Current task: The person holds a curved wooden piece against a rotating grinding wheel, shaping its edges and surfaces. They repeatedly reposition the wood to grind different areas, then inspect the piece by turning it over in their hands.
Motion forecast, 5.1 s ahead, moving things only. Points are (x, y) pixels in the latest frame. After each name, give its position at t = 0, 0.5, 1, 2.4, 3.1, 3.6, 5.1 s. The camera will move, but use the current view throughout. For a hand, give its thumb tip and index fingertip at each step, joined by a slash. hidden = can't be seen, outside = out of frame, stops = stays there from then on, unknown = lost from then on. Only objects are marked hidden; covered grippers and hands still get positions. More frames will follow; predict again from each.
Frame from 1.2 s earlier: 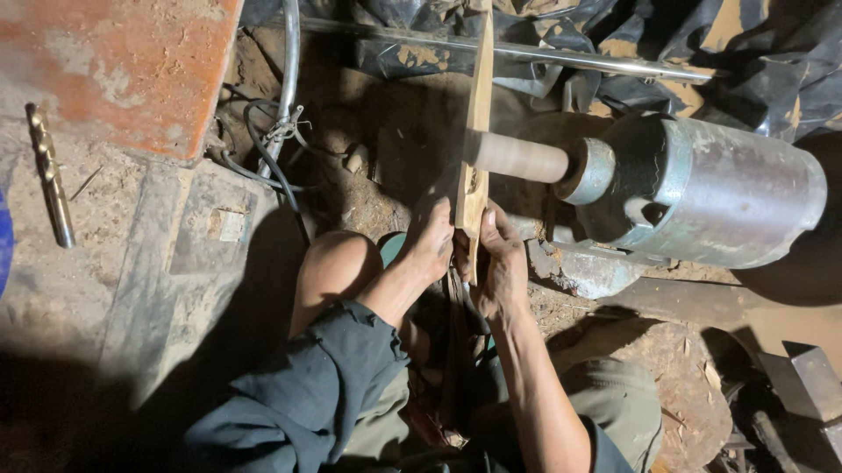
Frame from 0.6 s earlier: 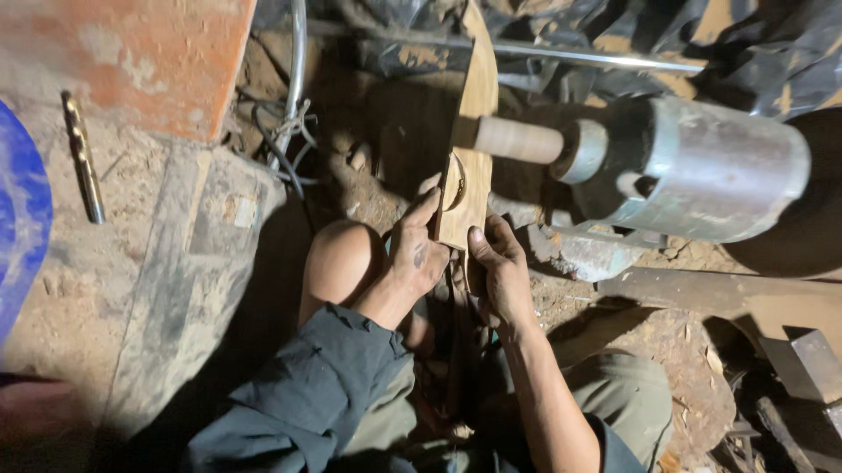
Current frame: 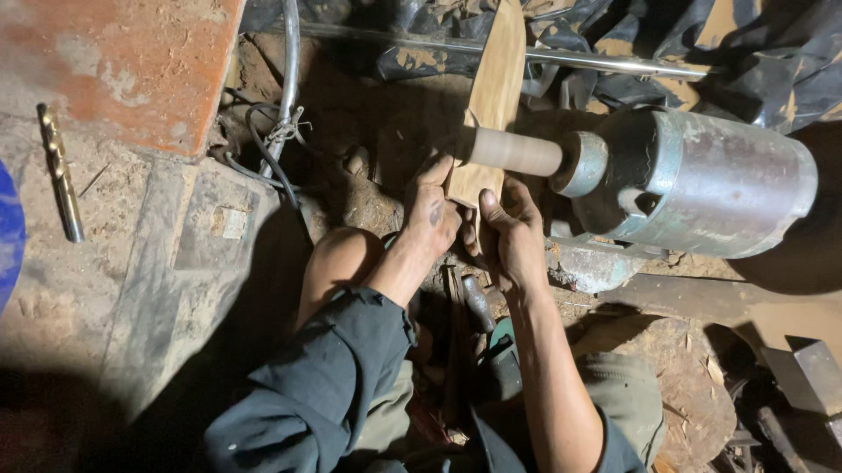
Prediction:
curved wooden piece: (493, 102) (496, 123) (446, 174) (477, 283) (518, 292) (515, 284) (566, 320)
left hand: (444, 152)/(468, 162) (444, 211)/(462, 194) (417, 201)/(419, 191) (512, 350)/(514, 327) (517, 324)/(496, 329) (521, 340)/(516, 333) (558, 360)/(549, 341)
right hand: (487, 192)/(482, 177) (482, 256)/(493, 220) (457, 298)/(465, 262) (527, 394)/(545, 317) (565, 245)/(603, 219) (545, 230)/(594, 216) (626, 389)/(635, 351)

